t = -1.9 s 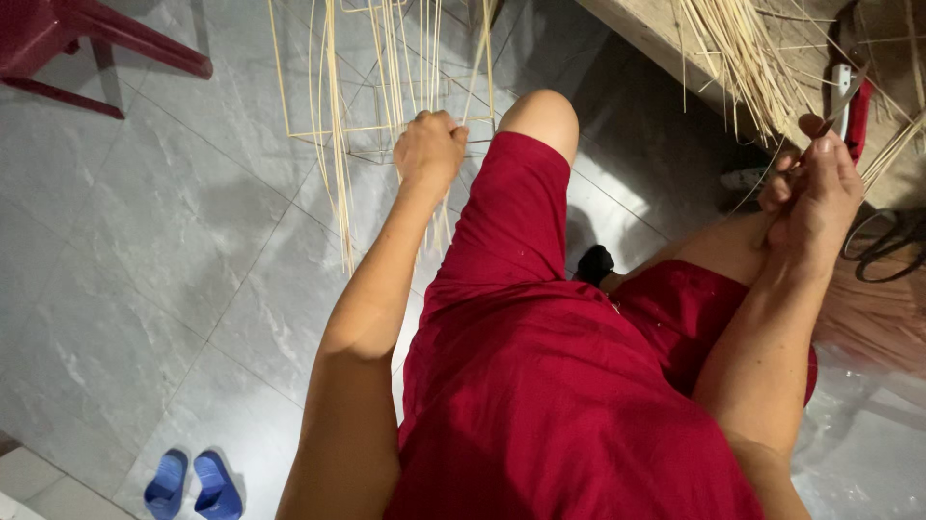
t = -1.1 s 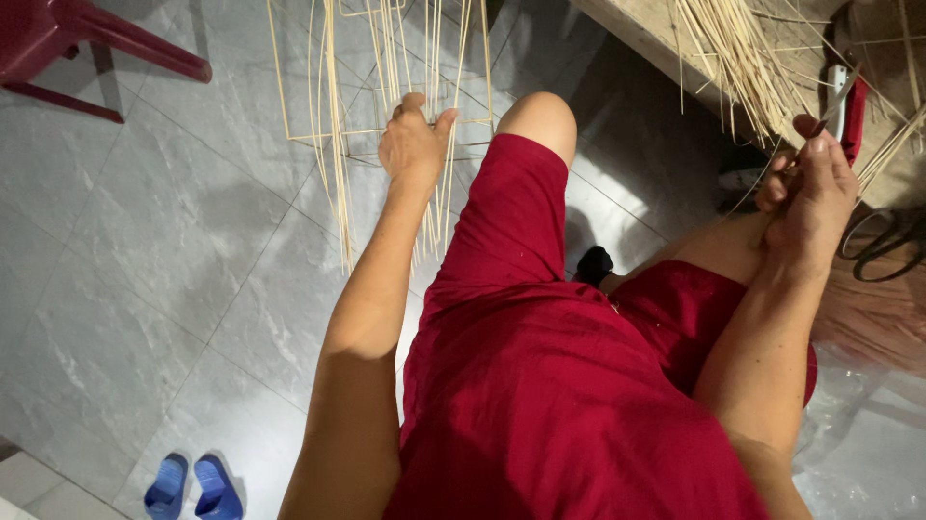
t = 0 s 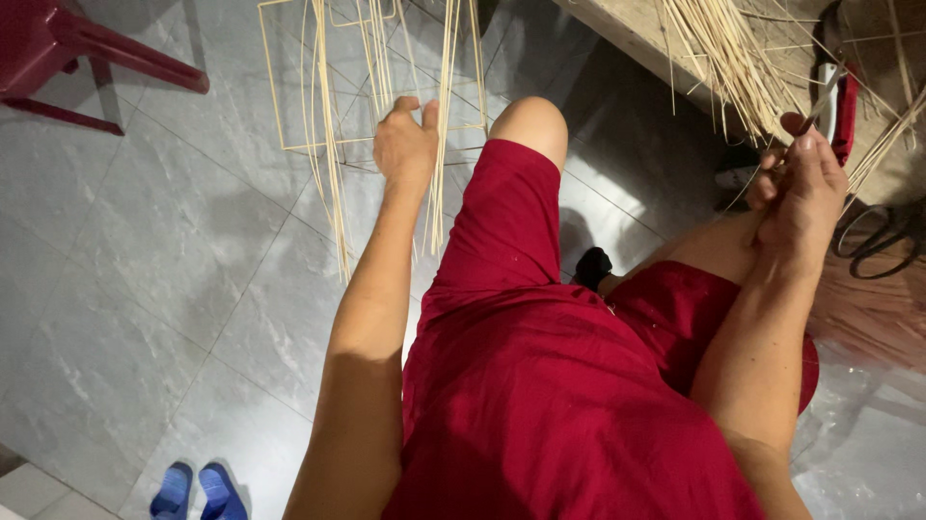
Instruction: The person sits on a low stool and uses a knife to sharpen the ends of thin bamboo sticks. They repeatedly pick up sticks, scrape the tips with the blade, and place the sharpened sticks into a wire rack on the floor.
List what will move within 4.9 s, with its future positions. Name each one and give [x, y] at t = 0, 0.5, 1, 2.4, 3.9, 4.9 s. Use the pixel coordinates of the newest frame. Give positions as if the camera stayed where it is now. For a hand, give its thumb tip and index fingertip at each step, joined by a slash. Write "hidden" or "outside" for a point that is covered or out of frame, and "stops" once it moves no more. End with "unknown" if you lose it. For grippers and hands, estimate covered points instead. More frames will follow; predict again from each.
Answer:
knife with wooden handle: [803, 136] [804, 137] [803, 136] [800, 150] [733, 139] [832, 68]
bunch of thin bamboo sticks: [444, 95] [443, 93] [443, 62] stops
thin bamboo sliver: [757, 169] [757, 171] [757, 171] hidden [689, 145] hidden
left hand: [434, 103]/[413, 103] [449, 105]/[438, 109] [435, 102]/[431, 107] [437, 79]/[420, 76] [642, 226]/[652, 221] [604, 115]/[614, 103]
right hand: [809, 136]/[789, 123] [811, 136]/[791, 123] [809, 136]/[791, 123] [803, 138]/[786, 127] [705, 144]/[687, 140] [815, 78]/[818, 67]

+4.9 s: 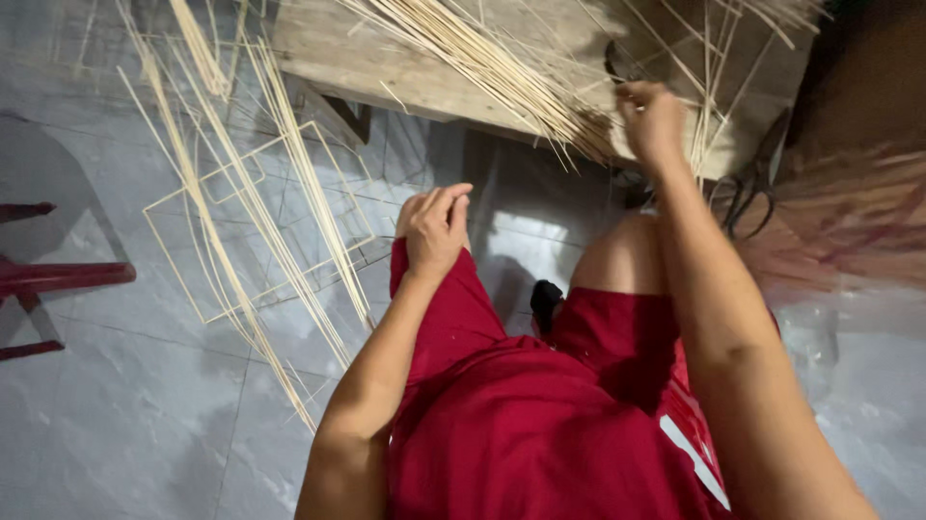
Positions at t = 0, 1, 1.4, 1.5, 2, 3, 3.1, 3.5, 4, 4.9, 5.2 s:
knife with wooden handle: [634, 90] [635, 24] [669, 37] [673, 41] [541, 170] [566, 196] [566, 198] [568, 198] [571, 190] [585, 171] [585, 173]
bunch of thin bamboo sticks: [256, 207] [256, 207] [256, 207] [256, 207] [256, 207] [256, 207] [256, 207] [256, 207] [272, 251] [284, 257] [288, 253]
thin bamboo stick: hidden [629, 138] [633, 100] [644, 104] [553, 227] [249, 235] [256, 233] hidden hidden hidden hidden
left hand: [464, 198]/[467, 187] [458, 191]/[462, 182] [456, 193]/[458, 183] [454, 193]/[457, 182] [462, 210]/[465, 183] [248, 223]/[248, 217] [256, 222]/[255, 216] [278, 236]/[264, 229] [280, 246]/[259, 226] [297, 229]/[271, 203] [277, 236]/[249, 211]
right hand: [625, 100]/[623, 91] [609, 27]/[611, 25] outside/[663, 6] outside/[658, 5] [533, 201]/[521, 196] [549, 194]/[537, 196] [549, 196]/[537, 196] [550, 197]/[538, 197] [553, 193]/[539, 190] [567, 168]/[555, 166] [569, 171]/[556, 169]

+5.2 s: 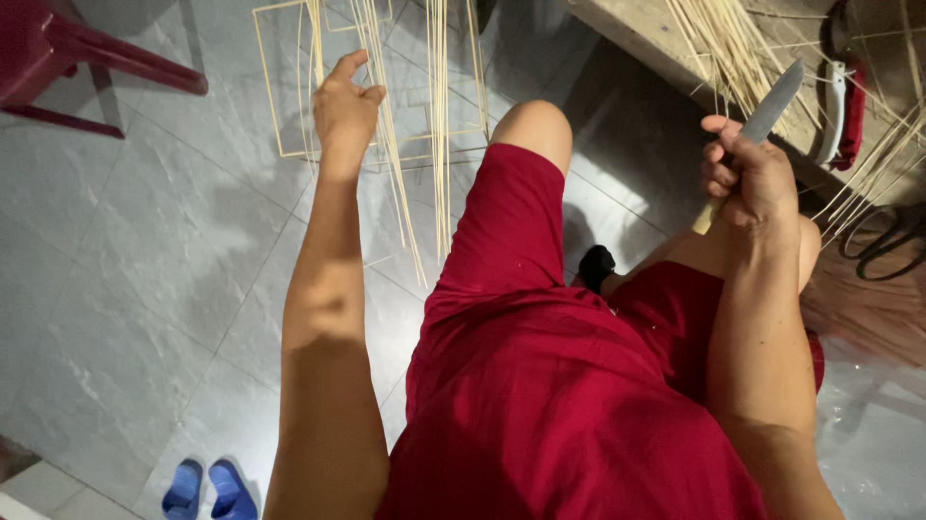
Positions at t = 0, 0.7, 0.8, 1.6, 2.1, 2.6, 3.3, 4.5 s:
knife with wooden handle: [745, 143] [743, 141] [743, 141] [743, 142] [742, 140] [744, 139] [785, 65] hidden
bunch of thin bamboo sticks: [386, 116] [387, 112] [387, 111] [398, 115] [400, 116] [386, 70] stops
left hand: [382, 92]/[363, 52] [391, 111]/[375, 68] [390, 114]/[376, 70] [439, 89]/[431, 49] [446, 128]/[440, 86] [447, 93]/[425, 55] [400, 97]/[391, 68] [590, 118]/[596, 101]
right hand: [728, 134]/[712, 126] [724, 133]/[710, 124] [724, 133]/[709, 125] [725, 132]/[710, 126] [721, 135]/[707, 125] [723, 132]/[708, 124] [778, 49]/[784, 37] unknown

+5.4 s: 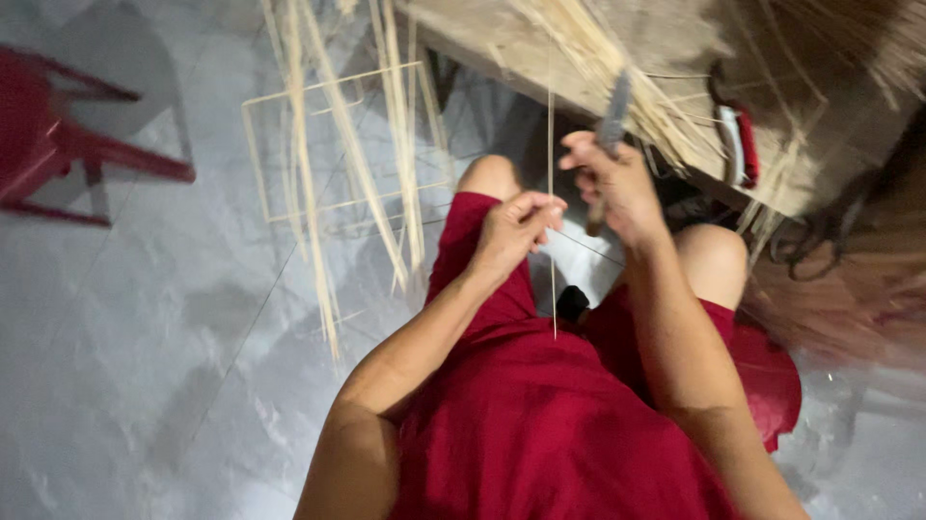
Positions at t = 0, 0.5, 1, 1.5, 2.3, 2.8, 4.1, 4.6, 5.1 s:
knife with wooden handle: [608, 144] [642, 174] [648, 175] [665, 105] [640, 55] [842, 3] [710, 159] [762, 152] [813, 190]
thin bamboo stick: [551, 181] [306, 204] hidden hidden hidden hidden hidden hidden hidden
long bamboo strip: hidden hidden hidden hidden hidden [794, 128] [692, 154] [596, 148] [704, 198]
left hand: [549, 209]/[557, 203] [315, 245]/[311, 230] [306, 270]/[296, 258] [465, 165]/[472, 143] [553, 152]/[559, 143] [551, 152]/[558, 141] [499, 257]/[508, 224] [254, 163]/[222, 127] [418, 124]/[419, 92]
right hand: [583, 146]/[574, 144] [619, 176]/[612, 172] [627, 177]/[620, 172] [667, 95]/[660, 89] [636, 45]/[639, 46] [804, 5]/[798, 8] [689, 147]/[685, 147] [745, 128]/[740, 127] [785, 166]/[793, 159]

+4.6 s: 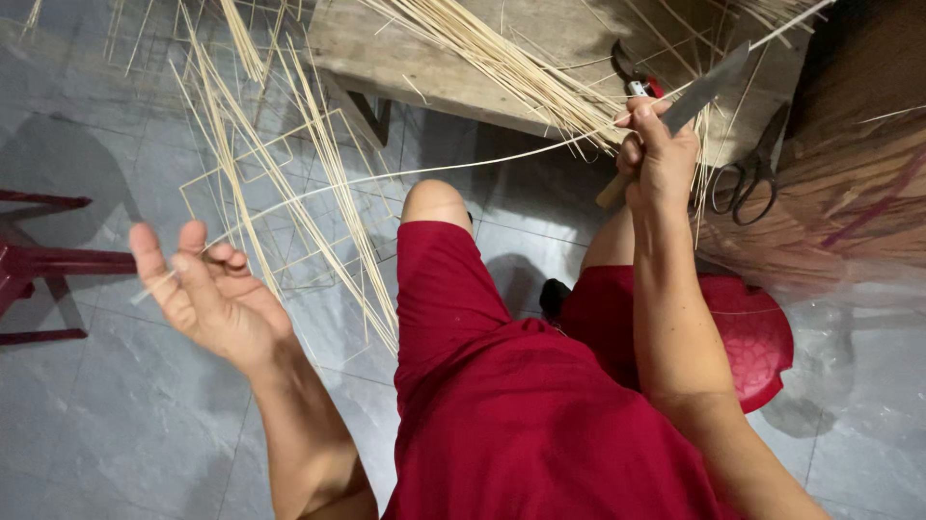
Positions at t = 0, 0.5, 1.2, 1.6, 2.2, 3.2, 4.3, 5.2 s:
knife with wooden handle: [666, 124] [723, 147] [659, 155] [645, 159] [621, 167] [621, 169] [578, 77] [626, 66]
long bamboo strip: [506, 159] [618, 181] [26, 238] [170, 214] [222, 274] [236, 271] hidden hidden
left hand: [181, 254]/[144, 227] [331, 179]/[326, 149] [27, 405]/[18, 383] [136, 430]/[141, 401] [206, 464]/[211, 446] [246, 464]/[254, 446] [474, 184]/[476, 174] [476, 178]/[476, 171]
right hand: [643, 106]/[640, 106] [691, 131]/[697, 122] [632, 143]/[628, 139] [616, 156]/[612, 151] [597, 164]/[593, 158] [598, 167]/[592, 161] [578, 85]/[579, 82] [598, 75]/[595, 79]

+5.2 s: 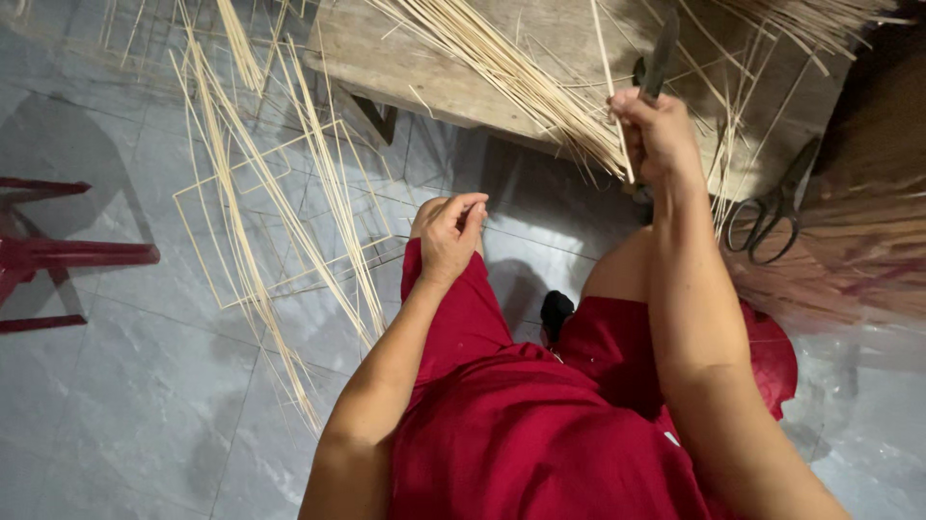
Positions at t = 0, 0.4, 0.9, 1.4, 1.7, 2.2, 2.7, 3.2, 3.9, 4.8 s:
knife with wooden handle: [650, 92] [603, 209] [605, 257] [645, 291] [631, 318] [615, 323] [614, 324] [611, 322] [616, 313] [607, 322]
flat bamboo stick: [608, 79] [538, 169] [563, 300] [585, 265] [591, 272] [594, 283] [591, 283] [589, 283] [588, 271] [575, 298]
left hand: [482, 204]/[482, 197] [529, 252]/[545, 234] [582, 319]/[596, 317] [581, 274]/[580, 250] [582, 288]/[586, 261] [588, 294]/[592, 274] [580, 290]/[588, 272] [580, 286]/[586, 277] [575, 280]/[589, 267] [552, 302]/[554, 279]
right hand: [619, 100]/[615, 104] [573, 227]/[569, 216] [582, 264]/[567, 255] [668, 292]/[611, 246] [652, 335]/[624, 251] [633, 336]/[623, 261] [630, 335]/[619, 262] [625, 331]/[614, 267] [635, 319]/[616, 256] [626, 343]/[607, 287]

